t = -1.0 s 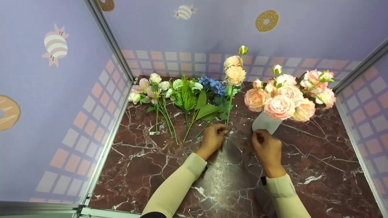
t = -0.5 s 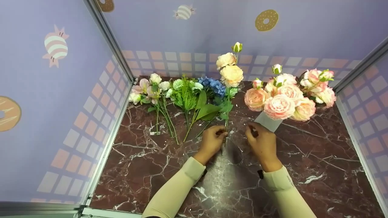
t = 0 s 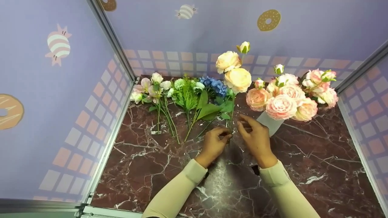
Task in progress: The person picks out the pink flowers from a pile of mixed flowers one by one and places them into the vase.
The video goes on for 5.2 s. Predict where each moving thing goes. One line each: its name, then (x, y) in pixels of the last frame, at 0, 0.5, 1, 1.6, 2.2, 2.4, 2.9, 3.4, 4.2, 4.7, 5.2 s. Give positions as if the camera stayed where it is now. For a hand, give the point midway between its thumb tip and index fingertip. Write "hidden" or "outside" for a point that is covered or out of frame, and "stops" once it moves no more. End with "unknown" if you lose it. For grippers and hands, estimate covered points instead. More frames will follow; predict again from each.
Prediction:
peach rose stem with two blooms and a bud: (237, 83) (243, 89) (249, 96) (253, 102) (256, 106) (262, 106) (295, 105) (345, 111) (339, 114) (329, 105) (330, 101)
left hand: (230, 131) (232, 134) (234, 136) stops
right hand: (237, 117) (236, 112) (239, 112) (243, 115) (247, 120) (252, 119) (279, 113) (321, 104) (319, 104) (311, 100) (312, 98)

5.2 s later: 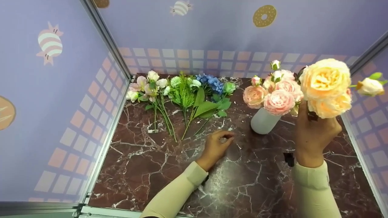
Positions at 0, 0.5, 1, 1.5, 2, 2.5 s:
peach rose stem with two blooms and a bud: (326, 96) (322, 96) (323, 94) (345, 86) (311, 88) hidden
right hand: (308, 94) (303, 94) (304, 94) (311, 87) (296, 92) unknown

